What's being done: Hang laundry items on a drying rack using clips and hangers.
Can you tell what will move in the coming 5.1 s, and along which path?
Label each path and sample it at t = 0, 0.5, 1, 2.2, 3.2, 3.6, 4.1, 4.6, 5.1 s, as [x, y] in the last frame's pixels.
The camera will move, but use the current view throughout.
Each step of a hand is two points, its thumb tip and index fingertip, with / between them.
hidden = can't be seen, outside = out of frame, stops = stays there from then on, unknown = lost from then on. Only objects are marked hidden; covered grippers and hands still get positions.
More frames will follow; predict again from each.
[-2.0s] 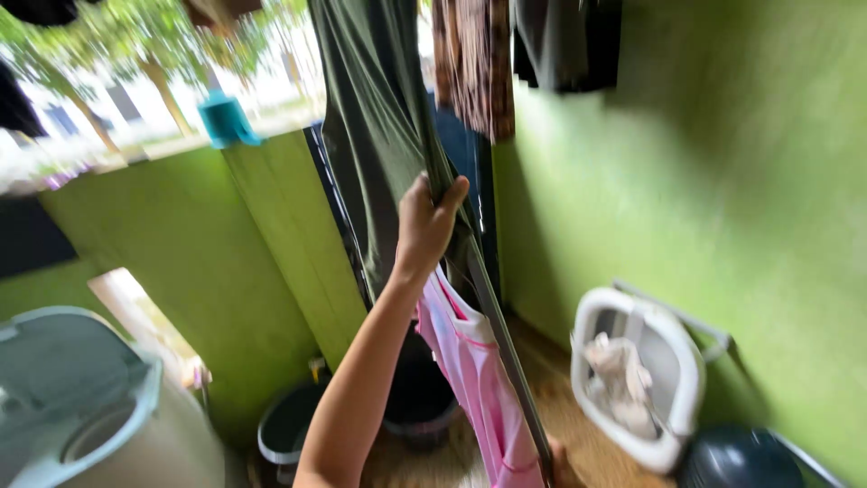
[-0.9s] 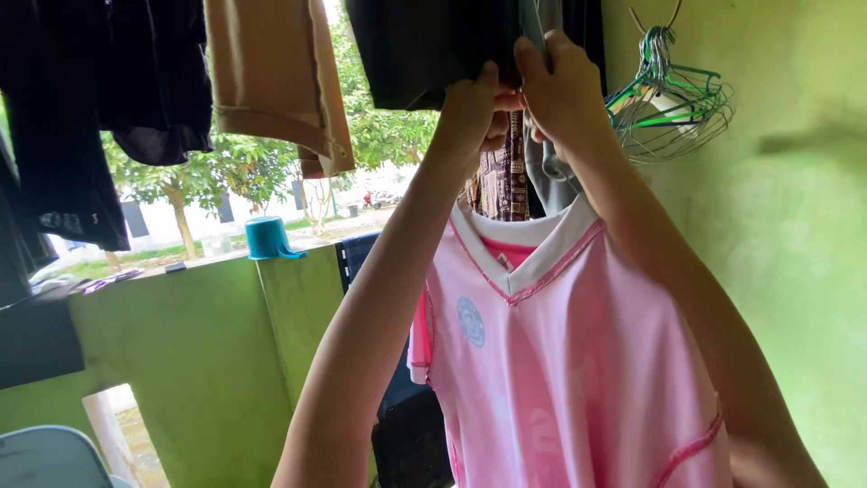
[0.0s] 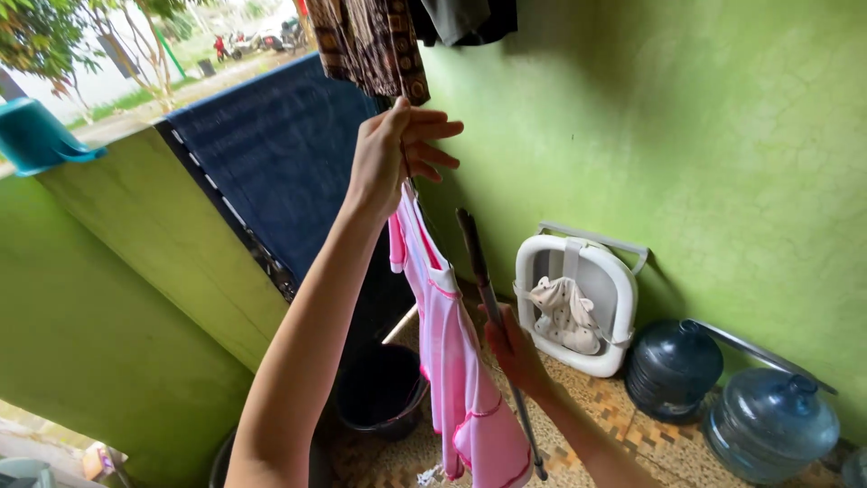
pink jersey on a hanger: [454, 352] [519, 344] [527, 315] [440, 38] outside outside hidden hidden hidden
grey clothes-lifting pole: [504, 346] [524, 301] [561, 272] [499, 162] outside outside [411, 106] [419, 287] outside
left hand: [402, 98]/[442, 117] [477, 110]/[514, 136] [482, 256]/[474, 227] [514, 115]/[474, 76] outside outside [437, 118]/[405, 120] [442, 333]/[436, 343] outside
right hand: [489, 326]/[487, 308] [517, 318]/[519, 303] [534, 256]/[529, 244] unknown

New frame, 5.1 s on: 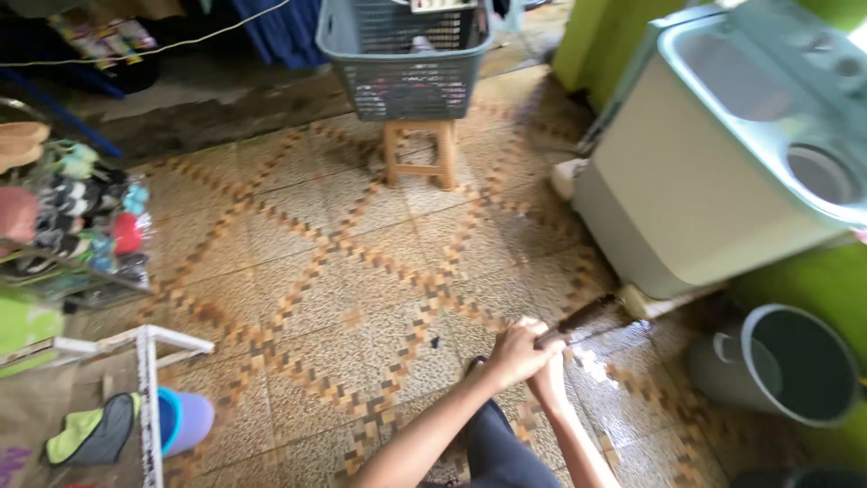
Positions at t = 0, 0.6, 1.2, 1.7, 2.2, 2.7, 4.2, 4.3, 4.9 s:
grey clothes-lifting pole: [562, 328] [451, 199] [543, 81] [580, 125] [603, 150] [594, 154] stops
maroon garment: hidden [371, 64] [371, 64] [371, 64] [371, 64] [371, 64] [363, 69] [349, 48] outside
left hand: [559, 341]/[544, 342] [447, 195]/[445, 191] [499, 108]/[514, 84] [552, 136]/[578, 111] [559, 145]/[583, 123] [501, 109]/[510, 102] [337, 114]/[333, 100] [344, 93]/[340, 74] outside
right hand: [524, 346]/[528, 338] [449, 213]/[448, 214] [525, 82]/[526, 91] [569, 122]/[575, 130] [598, 146]/[597, 160] [514, 78]/[513, 77] [356, 105]/[358, 118] [369, 67]/[367, 79] outside

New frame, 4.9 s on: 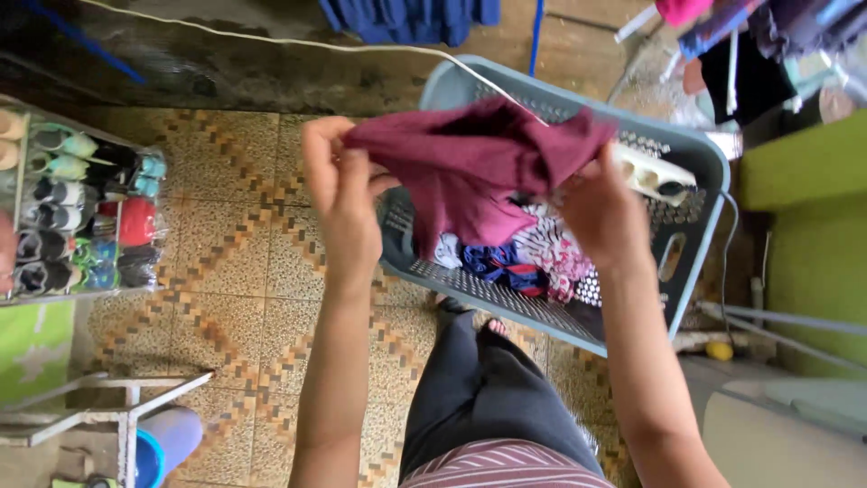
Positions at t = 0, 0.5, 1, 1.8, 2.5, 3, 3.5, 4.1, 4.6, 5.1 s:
maroon garment: [474, 163] [295, 256] [215, 215] [314, 104] [322, 98] [236, 86] [179, 162] [218, 188] [260, 81] outside
thin wire hanger: hidden hidden hidden hidden outside [314, 30] [149, 98] [47, 111] outside outside
left hand: [353, 142]/[358, 134] [97, 231]/[90, 217] [120, 216]/[132, 234] [219, 42]/[214, 1] outside [61, 5]/outside outside [3, 170]/[1, 164] [66, 81]/[60, 65] [108, 68]/[121, 50]
right hand: [613, 146]/[569, 146] [260, 212]/[249, 225] [168, 79]/[164, 84] [295, 67]/[296, 52] outside [293, 8]/[276, 4] [140, 109]/[146, 116] [35, 93]/[49, 103] outside outside

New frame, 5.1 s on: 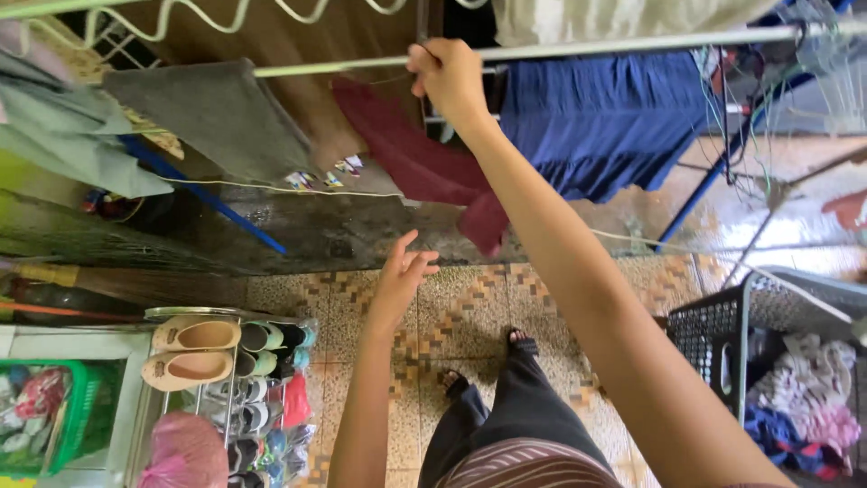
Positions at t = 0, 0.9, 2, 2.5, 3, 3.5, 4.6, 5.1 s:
maroon garment: [420, 163] [389, 192] stops
cream striped top: [806, 377] [806, 377] [787, 377] [818, 375] [653, 285] [621, 249] [653, 191] [700, 189]
thin wire hanger: hidden hidden hidden hidden hidden hidden [755, 163] [798, 219]
left hand: [424, 255]/[414, 233] [656, 369]/[671, 351] [722, 377]/[714, 374] [722, 339]/[719, 336] [616, 297]/[626, 290] [539, 263]/[551, 275] [599, 194]/[597, 153] [630, 188]/[625, 128]
right hand: [414, 51]/[416, 72] [721, 374]/[723, 368] [729, 363]/[724, 360] [735, 433]/[742, 431] [626, 268]/[612, 271] [651, 250]/[646, 233] [746, 195]/[741, 192] [781, 232]/[763, 221]

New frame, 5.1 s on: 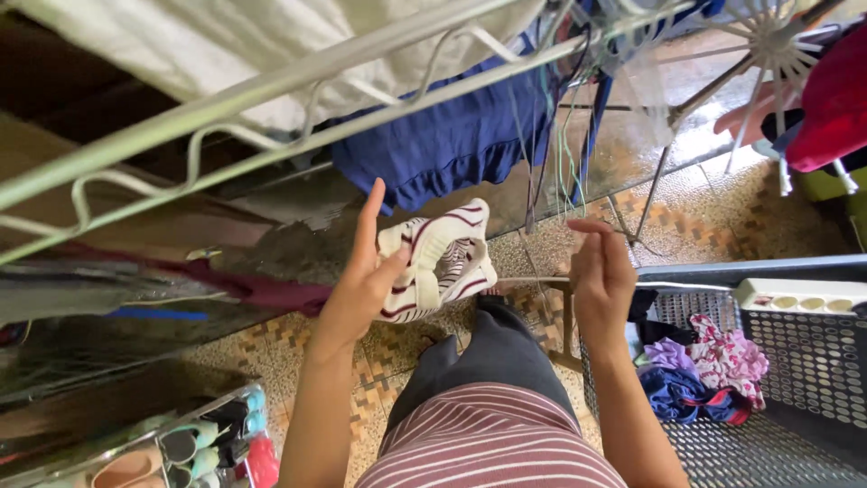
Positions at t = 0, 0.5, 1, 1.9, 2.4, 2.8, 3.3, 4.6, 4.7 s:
cream striped top: [436, 260] [404, 283] [406, 285] [354, 303] [332, 333] [311, 343] [331, 336] [248, 264] [248, 264]
thin wire hanger: [596, 217] [523, 234] [538, 197] [400, 275] [307, 374] [285, 401] [218, 390] hidden hidden
left hand: [406, 247]/[381, 181] [375, 291]/[349, 224] [359, 310]/[332, 243] [233, 365]/[215, 295] [108, 442]/[44, 431] [73, 473]/[13, 444] [125, 417]/[106, 381] [393, 356]/[395, 348] [456, 362]/[458, 344]
right hand: [584, 235]/[568, 225] [530, 296]/[518, 284] [557, 248]/[551, 232] [463, 334]/[426, 332] [326, 380]/[306, 376] [310, 388]/[288, 393] [247, 380]/[242, 374] [340, 313]/[327, 295] [442, 322]/[433, 310]

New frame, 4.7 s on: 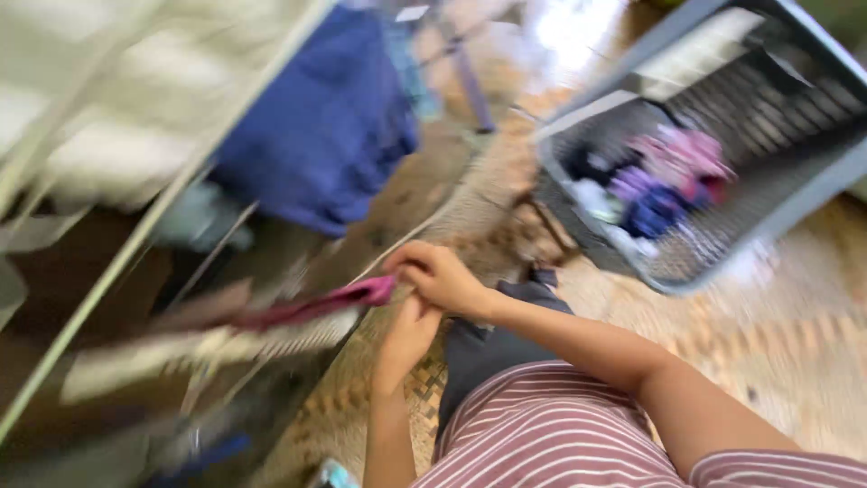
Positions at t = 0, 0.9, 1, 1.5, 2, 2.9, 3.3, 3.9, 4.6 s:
navy underwear with red trim: [661, 210] [642, 205] [663, 186] [673, 139] [630, 143] [575, 99] outside outside outside
left hand: [441, 301]/[437, 287] [595, 217]/[594, 202] [609, 213]/[605, 180] [549, 136]/[551, 125] [619, 159]/[618, 149] [530, 114]/[549, 95] [499, 2]/outside outside outside
right hand: [403, 272]/[390, 267] [641, 204]/[643, 202] [642, 195]/[639, 198] [737, 172]/[745, 152] [601, 210]/[612, 185] [664, 50]/[674, 31] [567, 1]/[533, 5] outside [673, 15]/[664, 5]

